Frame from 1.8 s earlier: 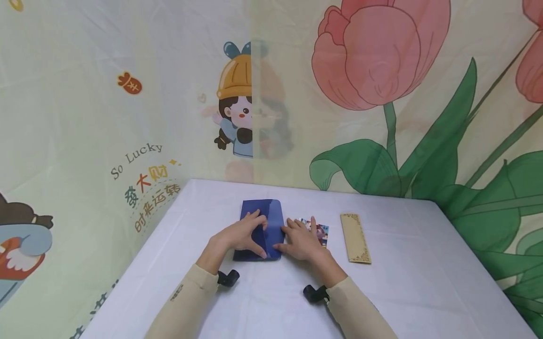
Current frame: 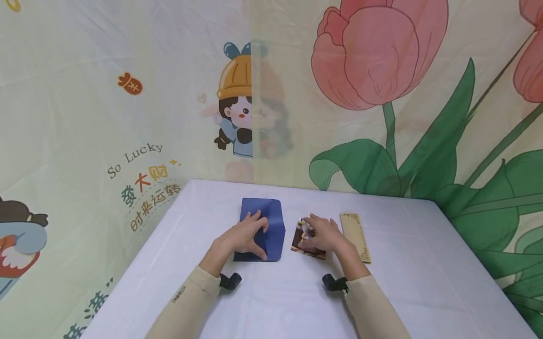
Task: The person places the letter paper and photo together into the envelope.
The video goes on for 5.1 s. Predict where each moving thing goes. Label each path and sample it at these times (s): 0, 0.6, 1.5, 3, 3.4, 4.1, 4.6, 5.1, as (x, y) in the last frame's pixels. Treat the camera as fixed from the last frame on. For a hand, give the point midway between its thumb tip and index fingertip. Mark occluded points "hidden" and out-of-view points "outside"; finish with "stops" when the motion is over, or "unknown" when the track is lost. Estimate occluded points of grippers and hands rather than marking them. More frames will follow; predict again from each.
colorful photo: (310, 238) (310, 239) (308, 235) (294, 219) (291, 218) (280, 226) (277, 228) (274, 229)
right hand: (300, 232) (307, 235) (310, 231) (297, 218) (296, 218) (288, 226) (282, 230) (280, 232)

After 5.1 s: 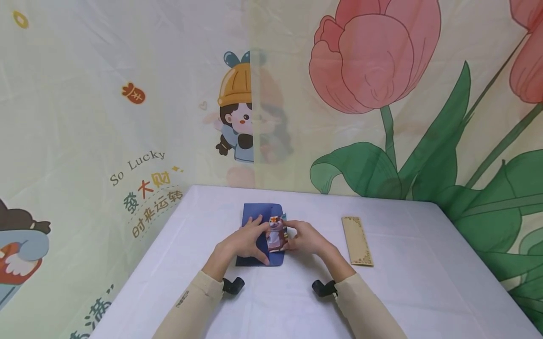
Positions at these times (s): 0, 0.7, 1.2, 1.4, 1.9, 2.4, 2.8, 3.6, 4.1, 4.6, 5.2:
right hand: (281, 235) (276, 235) (274, 236) (273, 236) (268, 240) (265, 240) (266, 239) (265, 240) (264, 240) (273, 234) (281, 231)

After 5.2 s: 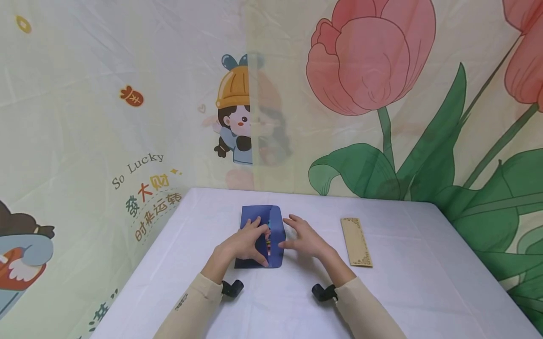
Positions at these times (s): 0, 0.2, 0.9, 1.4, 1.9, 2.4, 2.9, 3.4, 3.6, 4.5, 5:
right hand: (280, 232) (282, 232) (292, 229) (304, 226) (315, 224) (323, 224) (330, 226) (338, 227) (341, 228) (353, 228) (352, 228)

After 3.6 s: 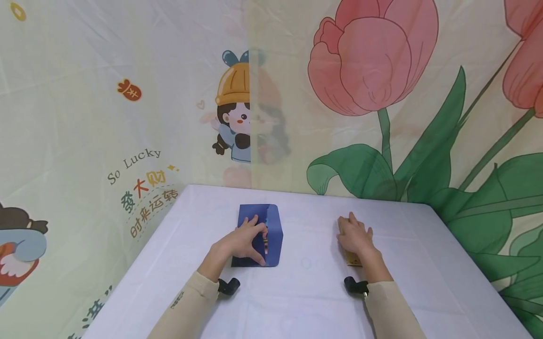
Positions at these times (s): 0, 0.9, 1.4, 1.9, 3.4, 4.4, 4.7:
folded tan letter paper: (354, 242) (355, 242) (355, 243) (354, 241) (338, 223) (315, 222) (307, 224)
right hand: (339, 228) (350, 228) (350, 228) (350, 227) (342, 213) (318, 214) (310, 215)

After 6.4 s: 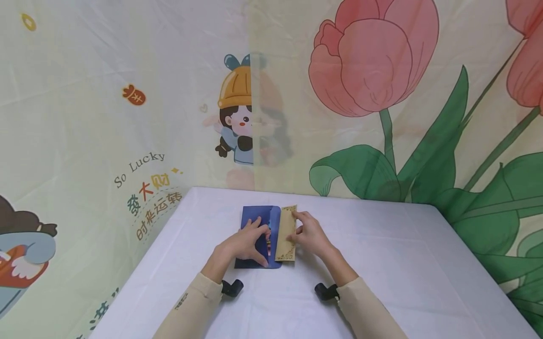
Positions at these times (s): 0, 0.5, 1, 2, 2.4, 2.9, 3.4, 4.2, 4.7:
folded tan letter paper: (287, 234) (281, 234) (279, 234) (277, 236) (276, 236) stops
right hand: (288, 225) (282, 226) (280, 225) (277, 227) (276, 227) (274, 226) (275, 237) stops

